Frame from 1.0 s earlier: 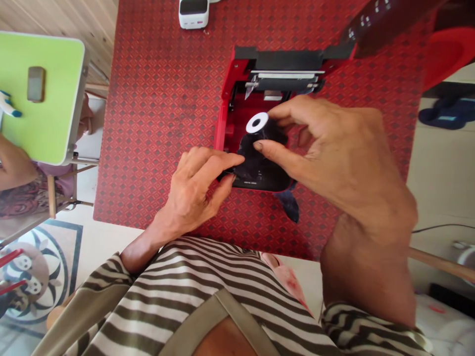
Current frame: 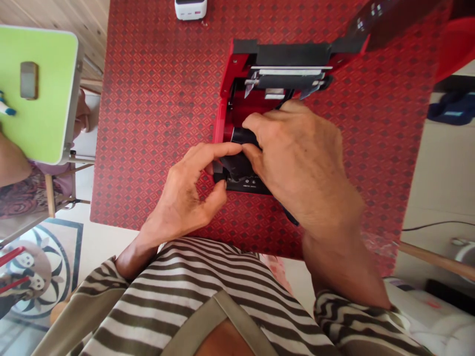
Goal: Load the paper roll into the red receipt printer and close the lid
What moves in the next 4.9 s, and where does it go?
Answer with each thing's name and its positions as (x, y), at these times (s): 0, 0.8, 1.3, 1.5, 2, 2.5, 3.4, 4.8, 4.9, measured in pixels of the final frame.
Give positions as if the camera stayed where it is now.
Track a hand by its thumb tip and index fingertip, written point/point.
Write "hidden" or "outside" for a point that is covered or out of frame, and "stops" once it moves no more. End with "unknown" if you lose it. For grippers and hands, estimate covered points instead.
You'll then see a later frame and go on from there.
red and black receipt printer: (254, 109) (254, 109) (254, 109) (261, 118) (263, 118) (262, 131) (260, 136) (254, 137) (253, 137)
black paper roll with white end: (243, 137) (241, 133) (248, 140) (248, 138) (248, 139) (250, 147) hidden hidden hidden
left hand: (213, 179)/(246, 156) (229, 157)/(240, 158) (244, 168)/(251, 171) (244, 175)/(251, 176) (247, 171)/(258, 176) (255, 171)/(270, 180) (238, 161)/(218, 102) (212, 163)/(213, 131) (212, 163)/(213, 129)
right hand: (246, 137)/(240, 147) (249, 136)/(237, 143) (318, 69)/(311, 16) (304, 78)/(292, 46) (308, 73)/(293, 46) (310, 109)/(279, 108) (274, 170)/(257, 150) (284, 192)/(313, 164) (283, 191)/(313, 164)

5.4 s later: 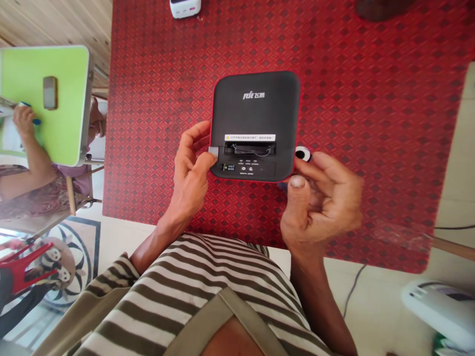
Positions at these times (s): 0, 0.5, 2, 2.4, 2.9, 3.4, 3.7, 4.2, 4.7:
red and black receipt printer: (254, 126) (254, 106) stops
black paper roll with white end: hidden (245, 127) (254, 123) (350, 93) (322, 110) stops
black paper roll with white end: (301, 155) (301, 155) (301, 155) (301, 155) (301, 155) (301, 155) (314, 157) (246, 126) (238, 127)
left hand: (211, 150)/(209, 125) (210, 154)/(210, 128) (218, 160)/(212, 125) (216, 159)/(211, 126) (214, 158)/(210, 124) (213, 158)/(210, 125) (216, 159)/(211, 126) stops
right hand: (288, 178)/(312, 150) (302, 167)/(313, 146) (267, 137)/(264, 124) (333, 97)/(354, 94) (305, 116)/(314, 106) (293, 168)/(292, 146) (301, 172)/(304, 154) (259, 129)/(238, 128) (247, 125)/(238, 132)

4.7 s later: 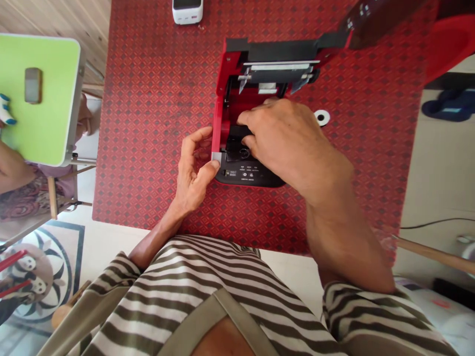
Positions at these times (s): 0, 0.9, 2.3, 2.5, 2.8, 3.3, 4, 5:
red and black receipt printer: (251, 107) (251, 107) (255, 128) (257, 128) (256, 130) (254, 132) stops
left hand: (216, 166)/(212, 131) (247, 168)/(249, 155) (239, 165)/(257, 168) (237, 164)/(258, 165) (245, 161)/(259, 163) (224, 146)/(205, 103) (221, 144)/(212, 118) (217, 157)/(211, 133)
right hand: (244, 132)/(235, 138) (254, 151)/(241, 164) (307, 87)/(269, 88) (290, 140)/(260, 135) (277, 163)/(249, 149) (274, 168)/(249, 150) (283, 173)/(273, 144) (275, 190)/(271, 163)

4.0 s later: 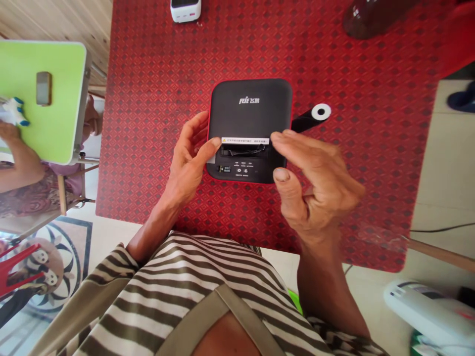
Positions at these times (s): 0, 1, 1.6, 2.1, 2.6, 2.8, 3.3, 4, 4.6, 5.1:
red and black receipt printer: (249, 130) (248, 129) (247, 114) (248, 107) stops
black paper roll with white end: (312, 118) (312, 118) (312, 118) (312, 118) (312, 118) (312, 118) (312, 118) (312, 118) (317, 114) (357, 102)
black paper roll with white end: hidden hidden (240, 133) (236, 129) (245, 128) (251, 129) (321, 148) (289, 156) stops
left hand: (217, 141)/(209, 115) (213, 154)/(207, 130) (212, 153)/(210, 132) (211, 158)/(210, 130) (213, 156)/(211, 130) (214, 156)/(211, 131) (212, 156)/(210, 131) (209, 159)/(211, 131) (209, 160)/(212, 130) (212, 169)/(201, 122)
right hand: (278, 170)/(265, 140) (271, 188)/(269, 160) (281, 187)/(273, 158) (235, 133)/(233, 138) (232, 139)/(233, 131) (242, 138)/(237, 129) (304, 154)/(321, 139) (302, 161)/(309, 141) (300, 124)/(311, 110) (316, 129)/(335, 62)

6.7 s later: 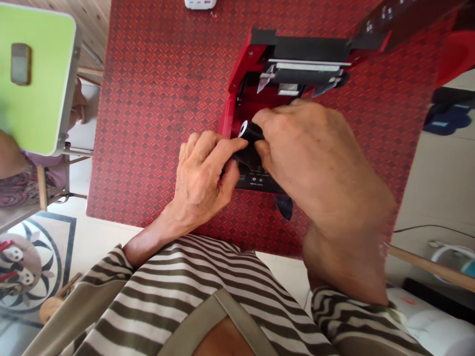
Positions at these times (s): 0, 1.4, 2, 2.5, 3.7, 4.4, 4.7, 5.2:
red and black receipt printer: (258, 105) (258, 105) (258, 105) (258, 105) (262, 133) stops
black paper roll with white end: (252, 133) (260, 139) (262, 138) (262, 137) hidden hidden hidden hidden
left hand: (231, 161)/(252, 150) (241, 161)/(258, 163) (252, 168)/(266, 169) (253, 167)/(261, 171) (228, 141)/(223, 100) (217, 151)/(219, 125) (221, 156)/(221, 123) (215, 155)/(222, 124)
right hand: (268, 132)/(250, 140) (273, 163)/(257, 170) (272, 174)/(264, 175) unknown

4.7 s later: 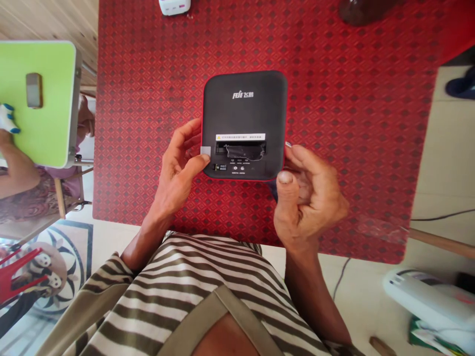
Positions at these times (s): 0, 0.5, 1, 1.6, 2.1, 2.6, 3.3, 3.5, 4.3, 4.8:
red and black receipt printer: (243, 126) (244, 125) (245, 125) (243, 117) (239, 105) stops
black paper roll with white end: hidden hidden hidden (236, 131) (235, 130) (233, 125) (319, 97) (324, 97) (299, 105) (299, 105)
black paper roll with white end: (288, 145) (288, 145) (288, 145) (288, 145) (288, 145) (288, 145) (288, 145) (288, 145) (288, 145) (281, 156)
left hand: (207, 151)/(204, 120) (202, 151)/(205, 120) (211, 159)/(205, 122) (209, 152)/(208, 124) (207, 159)/(205, 125) stops
right hand: (275, 176)/(296, 144) (270, 181)/(294, 147) (271, 180)/(290, 145) (276, 180)/(298, 149) (238, 127)/(232, 133) (224, 124)/(231, 130) (294, 114)/(306, 95) (303, 108)/(318, 91) (297, 135)/(303, 113) (269, 161)/(269, 146)

